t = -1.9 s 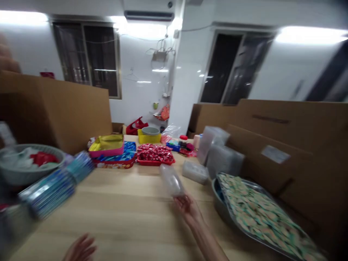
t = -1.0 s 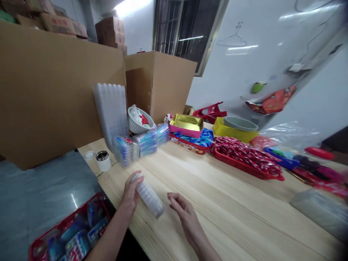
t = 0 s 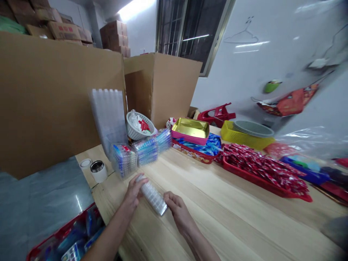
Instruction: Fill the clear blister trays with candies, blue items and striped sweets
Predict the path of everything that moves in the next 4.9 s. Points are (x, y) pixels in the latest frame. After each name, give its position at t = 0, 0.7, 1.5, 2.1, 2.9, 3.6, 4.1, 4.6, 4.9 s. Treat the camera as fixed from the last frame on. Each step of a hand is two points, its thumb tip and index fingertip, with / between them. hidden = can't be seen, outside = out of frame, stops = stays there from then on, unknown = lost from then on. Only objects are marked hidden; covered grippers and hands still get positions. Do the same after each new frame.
thin stack of clear blister trays: (153, 196) (158, 189) (147, 195) (150, 198) (144, 204) (133, 208) (136, 210) (111, 228) (102, 236)
clear blister tray: hidden (175, 166) (183, 161) stops
clear blister tray: hidden hidden hidden (153, 183) (171, 172) stops
clear blister tray: hidden hidden hidden hidden hidden (145, 196) (156, 186) stops
clear blister tray: hidden hidden hidden hidden hidden hidden hidden (124, 213) (131, 207)
left hand: (148, 178)/(144, 174) (154, 169)/(151, 171) (144, 177)/(141, 174) (145, 178)/(142, 174) (142, 182)/(140, 181) (131, 186)/(129, 181) unknown
right hand: (164, 195)/(167, 204) (188, 159)/(190, 165) (154, 196)/(156, 201) (164, 181)/(167, 185) (152, 206)/(154, 210) (157, 191)/(160, 197) (145, 212)/(148, 218) (135, 213)/(139, 222) (143, 209)/(144, 203)

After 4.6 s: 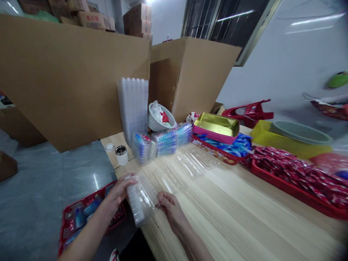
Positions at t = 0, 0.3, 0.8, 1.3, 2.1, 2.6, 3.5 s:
thin stack of clear blister trays: (135, 203) (128, 207) (148, 204) (149, 202) (133, 219) (127, 229) (231, 230)
clear blister tray: (146, 193) (152, 190) (162, 183) (163, 187) stops
clear blister tray: hidden hidden hidden hidden hidden (147, 207) (162, 216)
left hand: (136, 181)/(136, 175) (126, 184)/(126, 179) (142, 184)/(141, 180) (145, 182)/(140, 177) (130, 193)/(129, 184) (125, 198)/(125, 190) (235, 217)/(218, 195)
right hand: (158, 195)/(160, 203) (163, 193)/(164, 189) (167, 195)/(171, 180) (168, 193)/(169, 189) (149, 217)/(154, 228) (162, 205)/(162, 208) (255, 256)/outside

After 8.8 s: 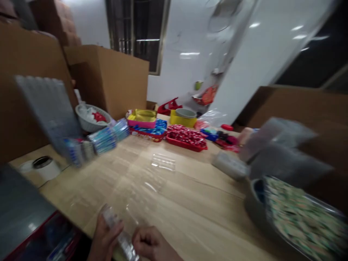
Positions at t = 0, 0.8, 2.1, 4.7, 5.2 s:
thin stack of clear blister trays: (120, 236) outside outside hidden hidden
clear blister tray: hidden (115, 224) (114, 235) hidden hidden
left hand: (120, 219)/(112, 210) (92, 246)/(83, 226) (98, 247)/(82, 232) unknown
right hand: (131, 248)/(135, 254) (126, 227)/(133, 238) (120, 237)/(128, 247) (173, 153)/(178, 145) (224, 165)/(227, 165)

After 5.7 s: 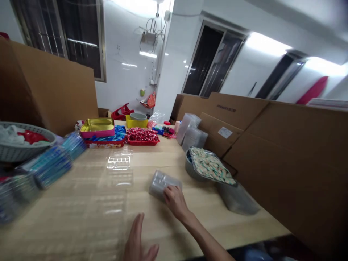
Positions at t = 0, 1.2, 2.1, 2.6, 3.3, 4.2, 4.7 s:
thick stack of clear blister trays: (164, 186) (151, 227) (153, 242) (154, 246) (154, 246) (153, 244) (153, 242)
clear blister tray: hidden hidden hidden (160, 207) (169, 177) (169, 177) (151, 153)
clear blister tray: hidden hidden hidden hidden hidden (174, 202) (150, 164)
right hand: (167, 193)/(164, 195) (176, 211)/(178, 217) (183, 212)/(185, 220) (173, 191)/(176, 199) (185, 218)/(185, 222) (175, 207)/(171, 184) (151, 163)/(149, 158)

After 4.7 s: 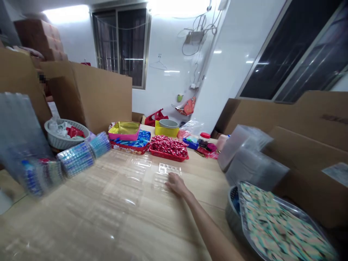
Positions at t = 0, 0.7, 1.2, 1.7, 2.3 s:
clear blister tray: (169, 170) (159, 181) stops
clear blister tray: (164, 184) (155, 203) stops
right hand: (167, 184)/(167, 175) outside outside (182, 222)/(184, 225) outside

